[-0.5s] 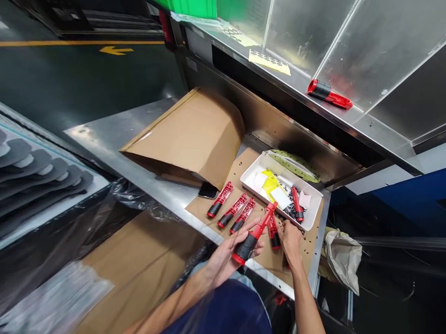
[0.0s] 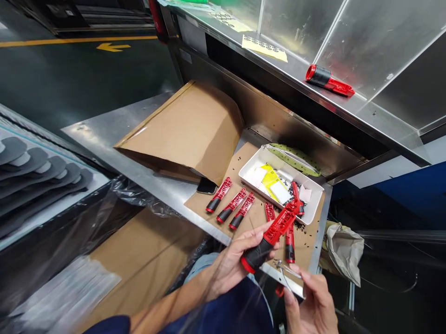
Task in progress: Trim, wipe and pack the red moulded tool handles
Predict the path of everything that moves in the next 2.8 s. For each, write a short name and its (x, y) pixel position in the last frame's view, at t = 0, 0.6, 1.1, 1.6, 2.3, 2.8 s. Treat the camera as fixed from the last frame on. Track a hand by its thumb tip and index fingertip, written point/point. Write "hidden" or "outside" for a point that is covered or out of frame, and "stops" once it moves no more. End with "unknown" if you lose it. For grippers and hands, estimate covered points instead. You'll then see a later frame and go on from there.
red and black tool handle: (271, 237) (275, 242) (278, 244) (278, 245) (281, 249) (283, 251)
small metal clippers: (287, 276) (280, 284) (279, 284) (285, 286) (283, 286) (287, 288)
left hand: (265, 235)/(278, 226) (267, 243)/(283, 228) (271, 244)/(285, 225) (273, 243)/(288, 232) (276, 249)/(290, 234) (280, 246)/(297, 236)
right hand: (288, 287)/(302, 275) (281, 296)/(297, 289) (279, 295)/(295, 289) (285, 306)/(304, 300) (282, 299)/(294, 297) (286, 306)/(300, 309)

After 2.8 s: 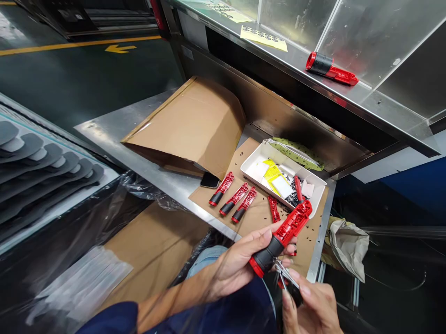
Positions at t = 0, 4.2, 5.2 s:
red and black tool handle: (281, 239) (274, 233) (242, 211)
small metal clippers: (285, 276) hidden (256, 210)
white wiping sponge: (282, 186) (282, 186) (293, 174)
left hand: (277, 233)/(295, 225) (266, 225)/(277, 213) (233, 212)/(243, 208)

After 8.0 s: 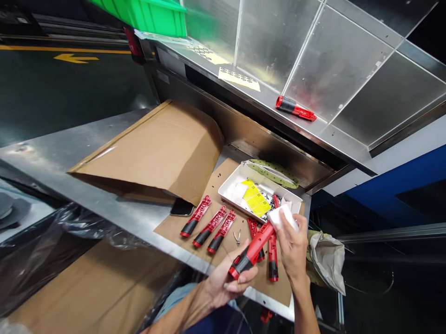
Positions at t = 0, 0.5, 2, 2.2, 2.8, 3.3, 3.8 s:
red and black tool handle: (254, 248) (254, 255) hidden (261, 249) (245, 254) (227, 246) (233, 237)
white wiping sponge: (283, 219) (281, 228) (292, 221) (289, 224) (275, 230) (252, 264) (249, 261)
left hand: (253, 241)/(250, 266) (255, 240)/(247, 282) unknown
right hand: (271, 241)/(270, 222) (284, 230)/(287, 212) (283, 238)/(285, 221) (284, 237)/(285, 220) (276, 241)/(280, 223) (253, 273)/(254, 258) (250, 272)/(251, 257)

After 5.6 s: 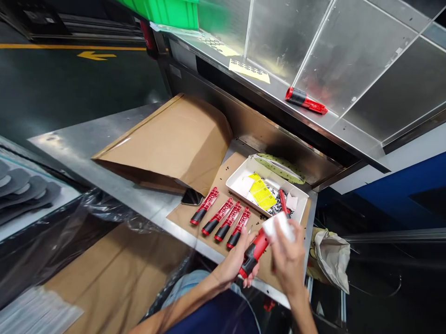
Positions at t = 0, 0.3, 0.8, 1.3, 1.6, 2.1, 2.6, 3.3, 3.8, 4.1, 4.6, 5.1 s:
red and black tool handle: (256, 250) (262, 240) (257, 247) (261, 244) (264, 242) (265, 242) (265, 241) (266, 240) (263, 244) stops
white wiping sponge: (278, 228) (269, 233) (279, 229) (285, 221) (292, 215) (298, 213) (299, 222) (275, 241) (280, 245) (287, 230) (316, 228) (306, 228)
left hand: (248, 224)/(269, 245) (247, 223)/(269, 234) (256, 221)/(265, 249) unknown
right hand: (273, 241)/(272, 223) (272, 240)/(271, 221) (277, 240)/(275, 223) (274, 235)/(275, 219) (286, 227)/(289, 211) (289, 225)/(291, 209) (288, 232)/(288, 216) (277, 246)/(276, 229) (280, 249)/(275, 233) (284, 237)/(285, 220) (305, 231)/(305, 217) (302, 237)/(305, 220)

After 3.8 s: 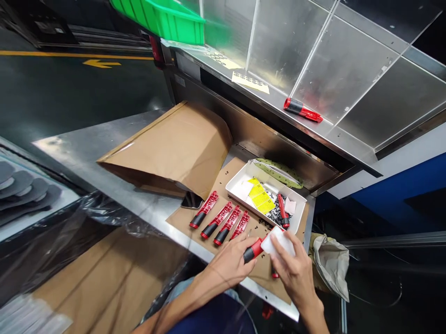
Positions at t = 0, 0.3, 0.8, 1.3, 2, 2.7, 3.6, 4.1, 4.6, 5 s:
red and black tool handle: (261, 246) (262, 242) (260, 241) (260, 243) (250, 246) (219, 227) (233, 230) (243, 240) (246, 244) (249, 246)
small metal clippers: hidden hidden hidden (247, 233) hidden hidden hidden (282, 261) (262, 284) (260, 283)
white wiping sponge: (277, 243) (284, 230) (310, 229) (301, 229) (280, 229) (275, 204) stops
left hand: (253, 258)/(259, 249) (251, 257)/(258, 245) (245, 253)/(258, 242) (254, 260)/(255, 242) (249, 251)/(255, 241) (221, 224)/(236, 221) (233, 231)/(240, 215) (241, 236)/(251, 227) (242, 243)/(255, 230) (245, 244)/(258, 231)
right hand: (277, 250)/(273, 234) (281, 238)/(282, 222) (302, 232)/(301, 219) (298, 238)/(301, 221) (280, 236)/(284, 219) (253, 231)/(251, 232) unknown

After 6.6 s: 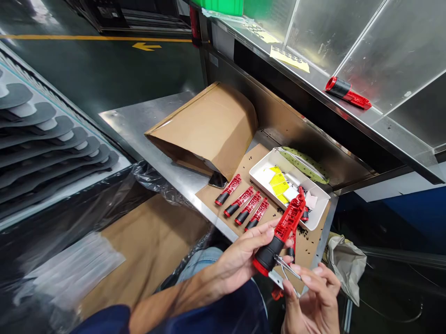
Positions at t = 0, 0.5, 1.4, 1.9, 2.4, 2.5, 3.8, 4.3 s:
red and black tool handle: (280, 234) (258, 216) (284, 219) stops
red and black tool handle: (291, 246) (291, 246) (344, 252) outside hidden hidden hidden hidden
small metal clippers: (287, 269) (278, 237) (279, 228) (279, 228) (279, 228) (279, 228) hidden hidden
left hand: (279, 234)/(288, 223) (256, 220)/(257, 206) (288, 241)/(284, 223) unknown
right hand: (284, 277)/(296, 283) (276, 236)/(278, 232) (291, 260)/(300, 251) (366, 310)/(379, 306) outside outside (323, 254)/(314, 259) (329, 259)/(321, 252)

